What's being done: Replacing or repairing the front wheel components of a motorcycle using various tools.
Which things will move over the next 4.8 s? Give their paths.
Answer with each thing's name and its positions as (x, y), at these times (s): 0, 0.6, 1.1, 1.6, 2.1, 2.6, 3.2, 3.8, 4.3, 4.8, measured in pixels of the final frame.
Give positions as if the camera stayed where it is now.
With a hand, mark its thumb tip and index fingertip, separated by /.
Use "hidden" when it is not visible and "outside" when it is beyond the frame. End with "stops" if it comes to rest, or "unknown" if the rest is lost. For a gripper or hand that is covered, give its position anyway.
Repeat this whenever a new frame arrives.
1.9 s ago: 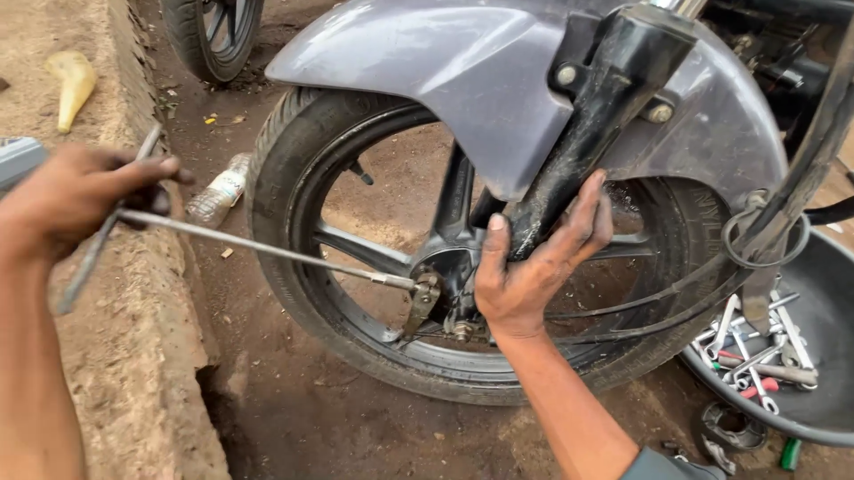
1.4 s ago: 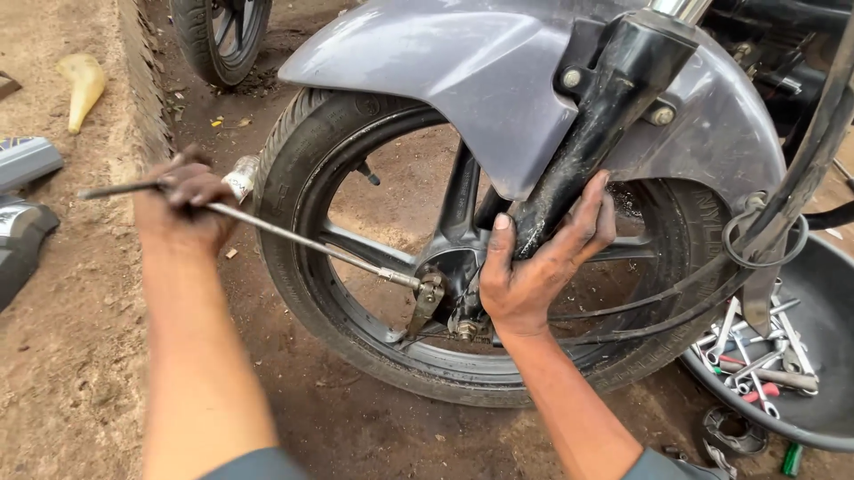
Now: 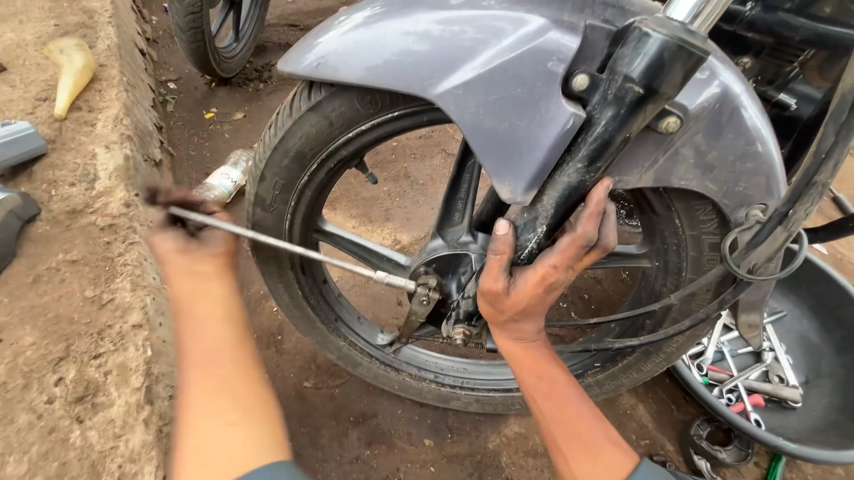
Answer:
long metal T-handle socket wrench: (287, 247) (283, 232) (280, 225) (268, 269) (293, 232) (288, 249) (277, 277) (279, 265) (275, 271) (267, 261)
left hand: (146, 198)/(182, 180) (117, 154)/(153, 149) (141, 138)/(163, 144) (171, 223)/(174, 235) (174, 185)/(141, 165) (192, 219)/(106, 207) (186, 236)/(101, 220) (201, 232)/(111, 228) (194, 238)/(102, 228) (173, 214)/(70, 208)
right hand: (504, 221)/(605, 192) (499, 221)/(597, 193) (497, 229)/(599, 199) (504, 225)/(607, 197) (487, 258)/(564, 226) outside outside (431, 378)/(392, 336) (436, 380)/(399, 333) (429, 389)/(428, 379)

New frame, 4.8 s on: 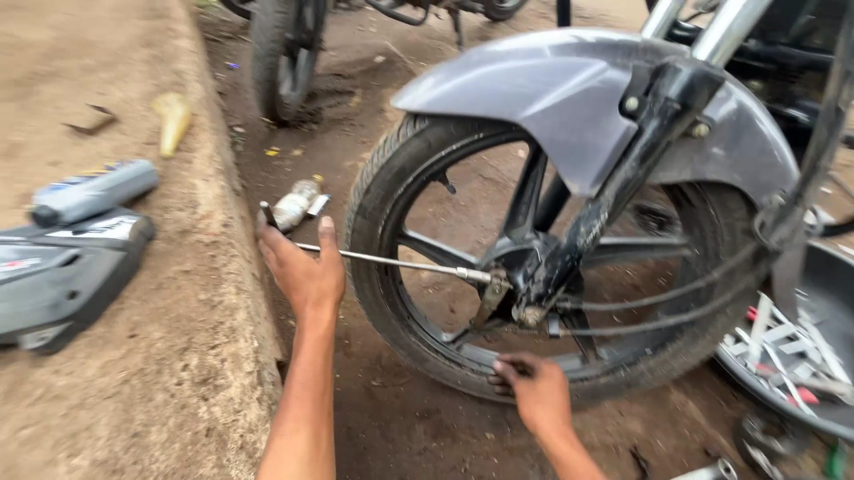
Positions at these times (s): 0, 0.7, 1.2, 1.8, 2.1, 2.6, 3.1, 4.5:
long metal T-handle socket wrench: (384, 260) (390, 263) (370, 244) (383, 252) (390, 253) (378, 254) stops
left hand: (328, 224)/(260, 220) (329, 198)/(276, 210) (318, 191)/(276, 190) (333, 204)/(286, 204) (337, 207)/(299, 207) (328, 207)/(294, 208) (332, 211)/(296, 212) (327, 215)/(300, 216)
right hand: (498, 369)/(495, 364) (497, 338)/(497, 330) (498, 339)/(498, 327) (504, 333)/(504, 325) (526, 336)/(523, 323) (506, 300)/(503, 279) (503, 305)/(503, 290) (504, 307)/(505, 289)

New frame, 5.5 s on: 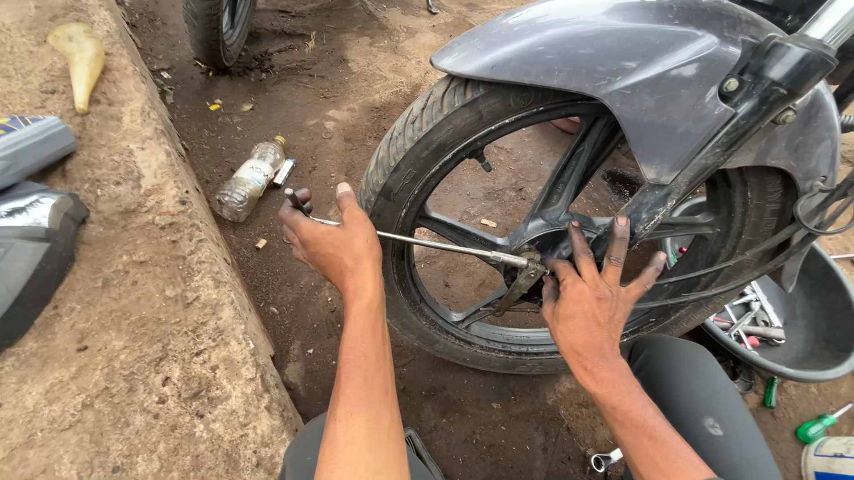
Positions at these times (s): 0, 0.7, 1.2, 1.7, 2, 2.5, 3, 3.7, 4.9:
long metal T-handle socket wrench: (411, 240) (414, 239) (413, 246) (406, 257) (407, 243) (413, 239) (402, 231) (406, 221) (409, 226)
left hand: (345, 193)/(305, 195) (289, 197)/(304, 211) (297, 221)/(297, 218) (304, 177)/(325, 181) (321, 161)/(319, 177) (331, 148)/(320, 167) (312, 152)/(302, 165) (338, 148)/(312, 161) (264, 223)/(281, 200)

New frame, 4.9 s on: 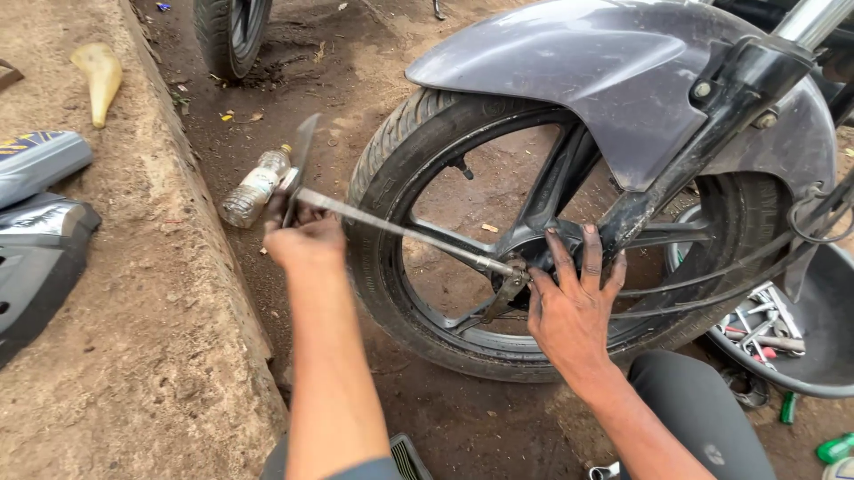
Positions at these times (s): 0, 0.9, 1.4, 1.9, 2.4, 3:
long metal T-handle socket wrench: (400, 231) (388, 245) (388, 243) (376, 289) (389, 246) (384, 269)
left hand: (256, 226)/(271, 203) (275, 157)/(301, 168) (248, 180)/(268, 173) (289, 157)/(302, 167) (223, 263)/(247, 226) (274, 170)/(287, 178)

